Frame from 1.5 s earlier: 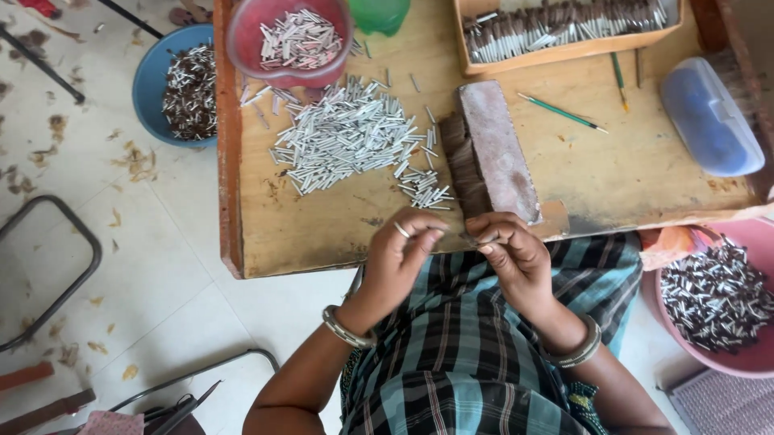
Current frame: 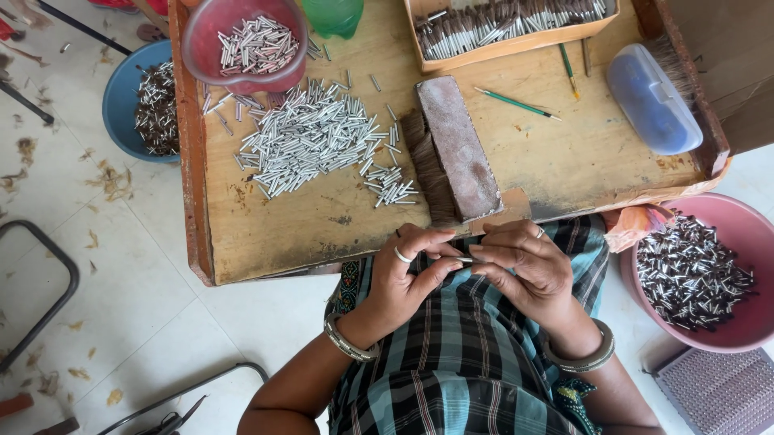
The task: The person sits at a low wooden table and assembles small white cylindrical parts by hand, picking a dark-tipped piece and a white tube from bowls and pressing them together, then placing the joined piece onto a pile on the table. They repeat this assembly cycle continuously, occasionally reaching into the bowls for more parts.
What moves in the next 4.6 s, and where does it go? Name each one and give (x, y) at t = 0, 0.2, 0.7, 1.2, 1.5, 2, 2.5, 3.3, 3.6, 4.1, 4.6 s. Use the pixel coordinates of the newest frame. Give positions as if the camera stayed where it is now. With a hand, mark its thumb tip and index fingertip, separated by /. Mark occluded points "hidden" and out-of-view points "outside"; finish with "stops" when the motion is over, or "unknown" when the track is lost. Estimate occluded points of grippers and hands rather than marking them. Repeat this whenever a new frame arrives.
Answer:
tuft of brown bristles: (476, 261) (474, 262) (476, 264) (465, 247) hidden hidden hidden hidden hidden hidden hidden
left hand: (459, 267)/(450, 234) (461, 267)/(452, 237) (463, 267)/(455, 237) (452, 249)/(452, 219) (427, 215)/(414, 175) (406, 213)/(390, 168) (441, 224)/(437, 162) (458, 239)/(460, 232) (449, 232)/(457, 236) (329, 170)/(327, 169) (323, 169)/(312, 168)
right hand: (473, 271)/(475, 251) (474, 270)/(473, 253) (474, 266)/(475, 252) (468, 254)/(471, 243) (451, 226)/(457, 211) (448, 207)/(447, 193) (448, 219)/(440, 197) (469, 258)/(460, 228) (453, 245)/(461, 229) (465, 225)/(469, 220) (469, 229)/(473, 225)

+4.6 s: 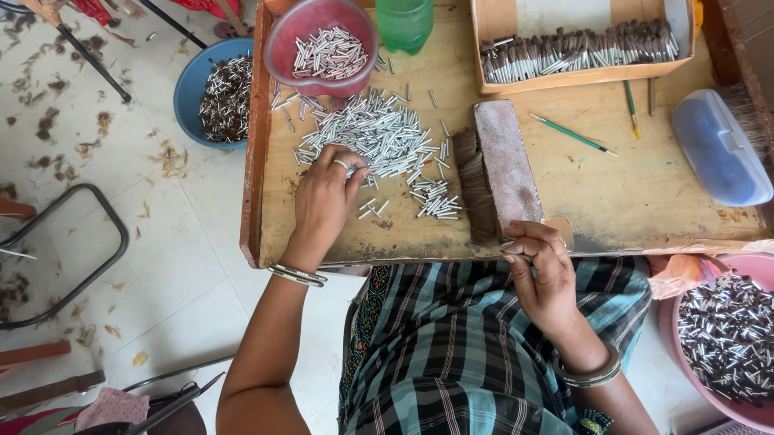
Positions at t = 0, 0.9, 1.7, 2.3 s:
tuft of brown bristles: (504, 247) (504, 254) (511, 279) (520, 285)
small white tube: hidden (485, 254) (504, 275) (509, 280)
left hand: (371, 175)/(361, 173) (469, 249)/(476, 244) (498, 275)/(507, 266) (504, 286)/(506, 258)
right hand: (507, 252)/(513, 248) (512, 259)/(513, 256) (515, 284)/(518, 274) (517, 295)/(523, 277)

